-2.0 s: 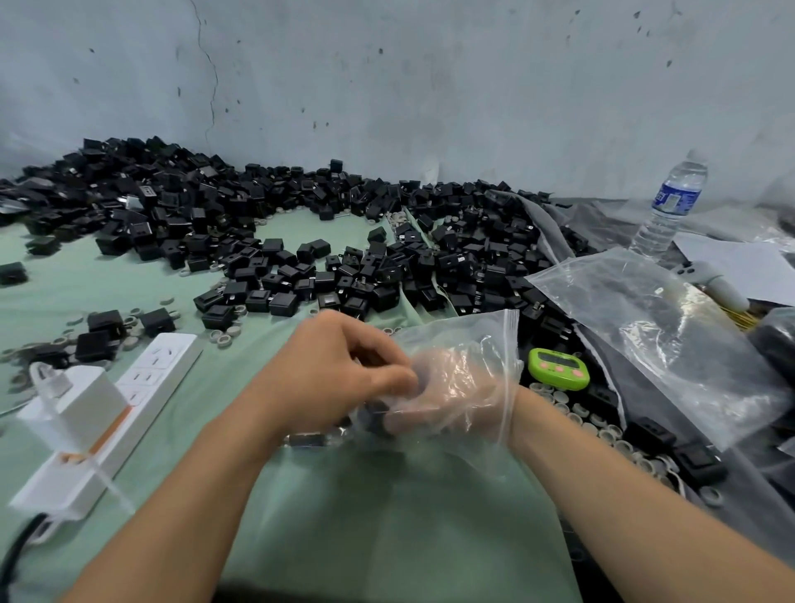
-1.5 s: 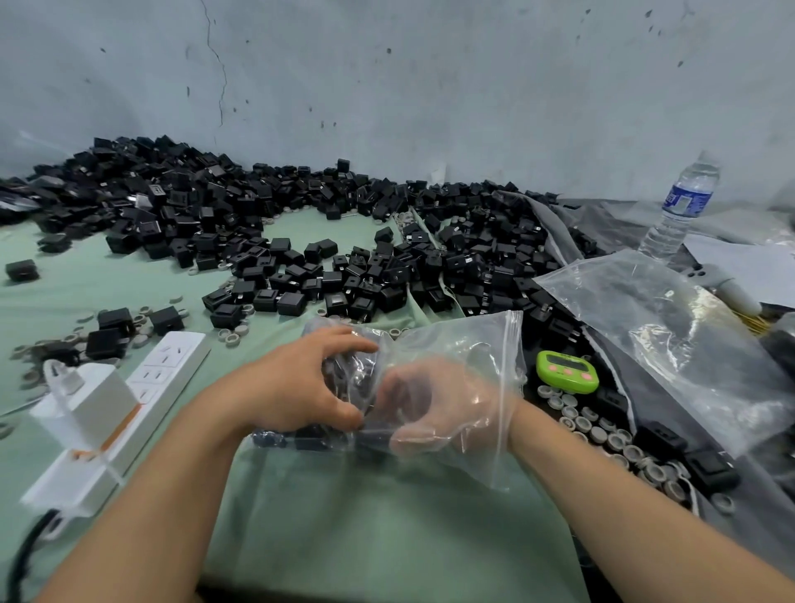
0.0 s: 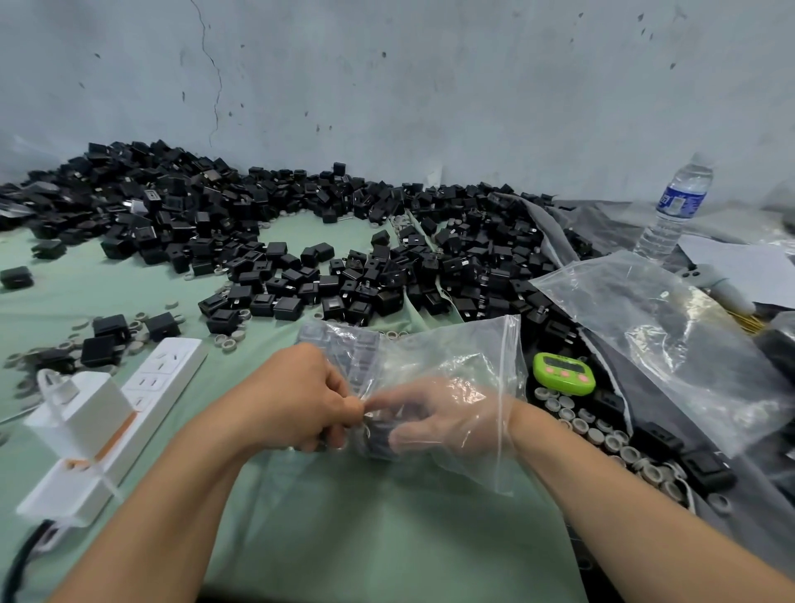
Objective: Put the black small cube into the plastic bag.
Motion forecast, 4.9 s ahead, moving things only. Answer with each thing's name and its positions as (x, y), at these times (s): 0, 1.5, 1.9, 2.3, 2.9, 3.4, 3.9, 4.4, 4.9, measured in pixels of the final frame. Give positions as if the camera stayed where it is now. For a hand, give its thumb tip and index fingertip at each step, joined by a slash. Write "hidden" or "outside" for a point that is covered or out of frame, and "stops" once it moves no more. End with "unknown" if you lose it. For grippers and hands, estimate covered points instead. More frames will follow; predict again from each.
clear zip bag with black cubes: (407, 392) (400, 397) (402, 401) (403, 398) (400, 401) stops
small black cube: (380, 436) (369, 440) (361, 441) (371, 436) (370, 446) (373, 444) (360, 442) (361, 431) (367, 420)
left hand: (352, 415)/(350, 434) (331, 407)/(322, 403) (342, 433)/(328, 448) (356, 455)/(347, 472) (332, 398)/(326, 404) (328, 428)/(325, 417) (344, 452)/(341, 443) (339, 436)/(340, 451) (352, 433)/(343, 449)
right hand: (384, 434)/(347, 409) (381, 432)/(349, 429) (370, 428)/(346, 435) (378, 428)/(360, 428) (378, 442)/(356, 436) (394, 430)/(356, 422) (360, 450)/(345, 431) (355, 448)/(352, 421) (341, 442)/(350, 423)

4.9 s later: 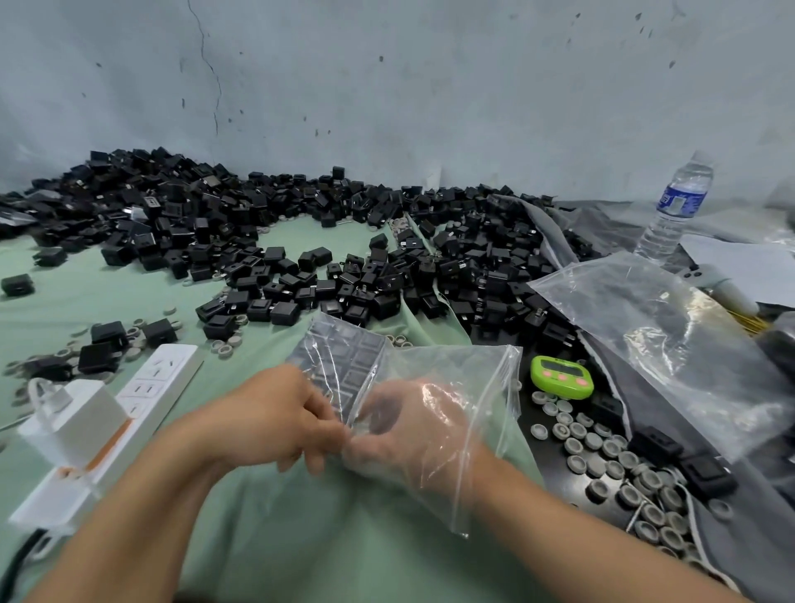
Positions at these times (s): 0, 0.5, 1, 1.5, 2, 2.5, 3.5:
clear zip bag with black cubes: (397, 410) (397, 412) (377, 393) (381, 391) (390, 399) (390, 399) (363, 392)
left hand: (346, 439)/(336, 455) (324, 428)/(340, 361) (336, 426)/(312, 352) (337, 459)/(340, 342) (383, 383)/(367, 334) (388, 383)/(366, 332) (457, 351)/(450, 392)
right hand: (336, 448)/(345, 429) (332, 436)/(345, 432) (345, 429)/(338, 431) (354, 432)/(376, 445) (525, 329)/(501, 330) (507, 302)/(490, 293) (461, 361)/(433, 350)

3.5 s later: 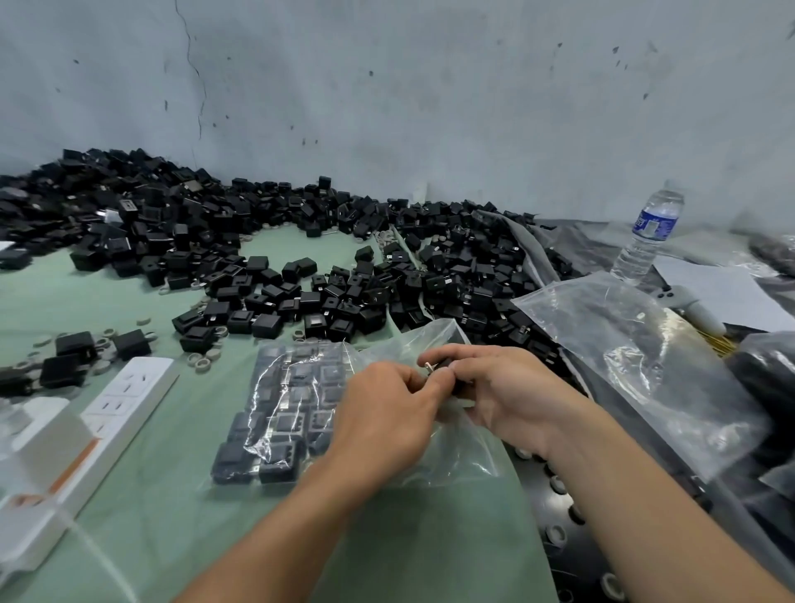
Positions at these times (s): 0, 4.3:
clear zip bag with black cubes: (348, 410) (387, 445)
left hand: (444, 369)/(436, 411) (364, 398)/(355, 350)
right hand: (447, 378)/(420, 367) (380, 394)/(389, 395)

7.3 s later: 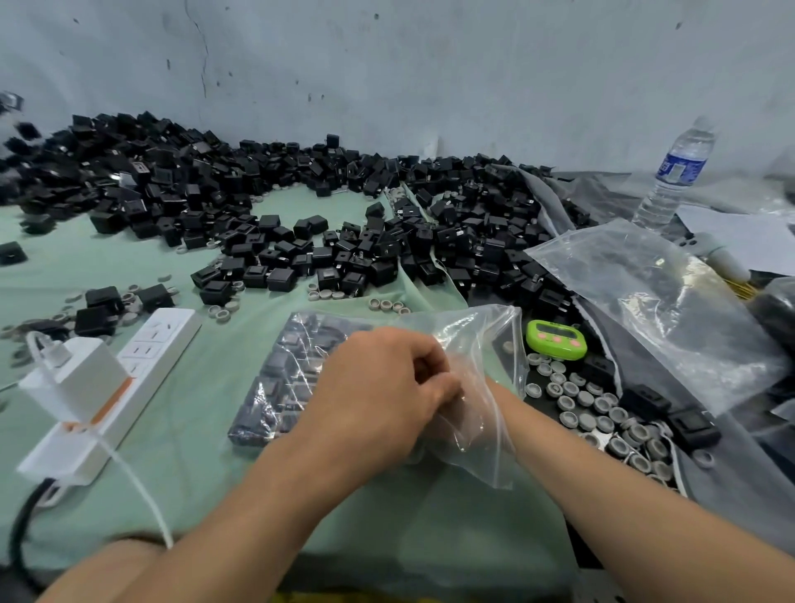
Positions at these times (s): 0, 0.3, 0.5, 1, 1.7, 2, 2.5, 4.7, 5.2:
clear zip bag with black cubes: (385, 385) (384, 388) (386, 389) (386, 389) (391, 390) (392, 389) (392, 392) (375, 356) (375, 368)
left hand: (465, 377)/(451, 376) (357, 354)/(367, 347) (355, 413)/(375, 362) (370, 346)/(360, 345) (342, 426)/(315, 418) (328, 420)/(320, 426) (330, 407)/(346, 338) (359, 333)/(351, 282) (361, 340)/(354, 286)

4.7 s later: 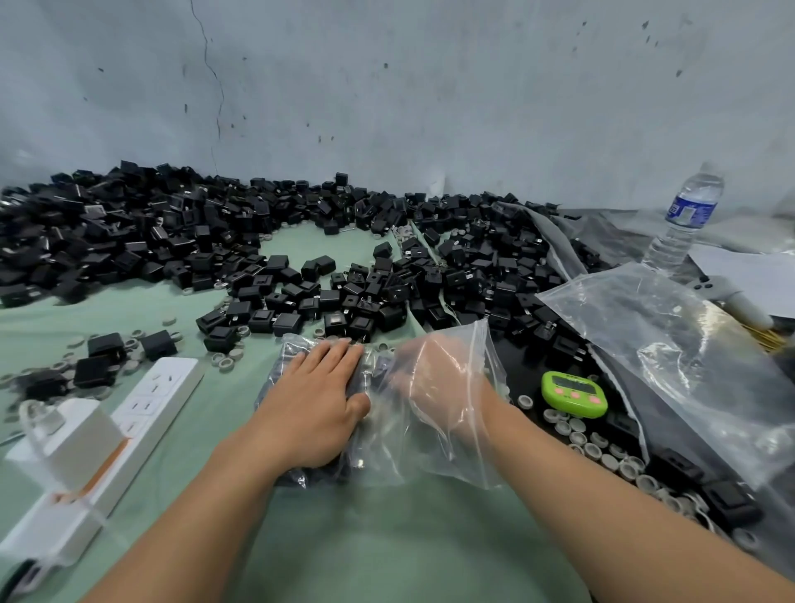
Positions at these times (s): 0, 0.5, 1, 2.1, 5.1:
left hand: (366, 385)/(358, 330) (369, 395)/(362, 335) (369, 377)/(356, 328) (375, 388)/(384, 332) (369, 394)/(357, 329)
right hand: (403, 369)/(409, 362) (402, 374)/(399, 352) (411, 368)/(419, 363) (431, 388)/(422, 369) unknown

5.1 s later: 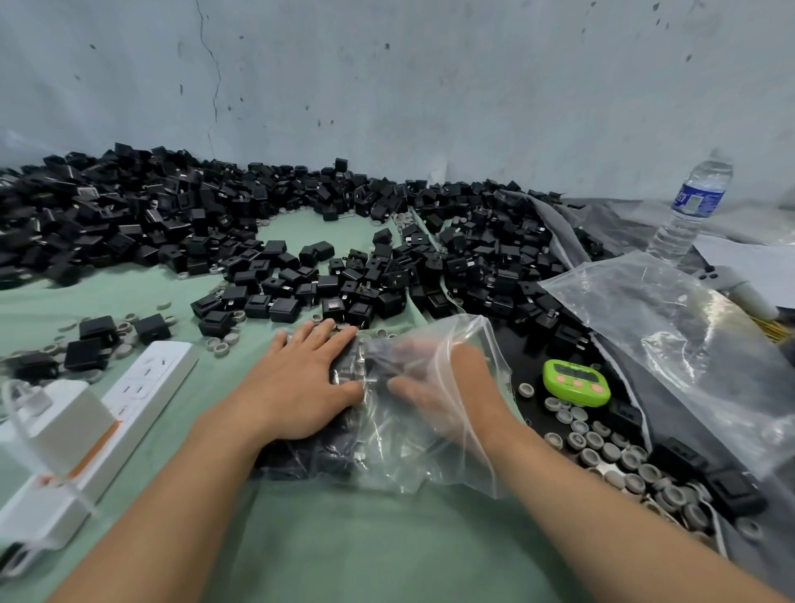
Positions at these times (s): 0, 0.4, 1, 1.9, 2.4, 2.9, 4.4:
small black cube: hidden hidden hidden hidden hidden (520, 317) (382, 400)
left hand: (367, 380)/(355, 315) (366, 379)/(351, 312) (360, 388)/(348, 325) (371, 375)/(365, 320) (371, 371)/(358, 311) (374, 368)/(360, 315) (362, 423)/(352, 343)

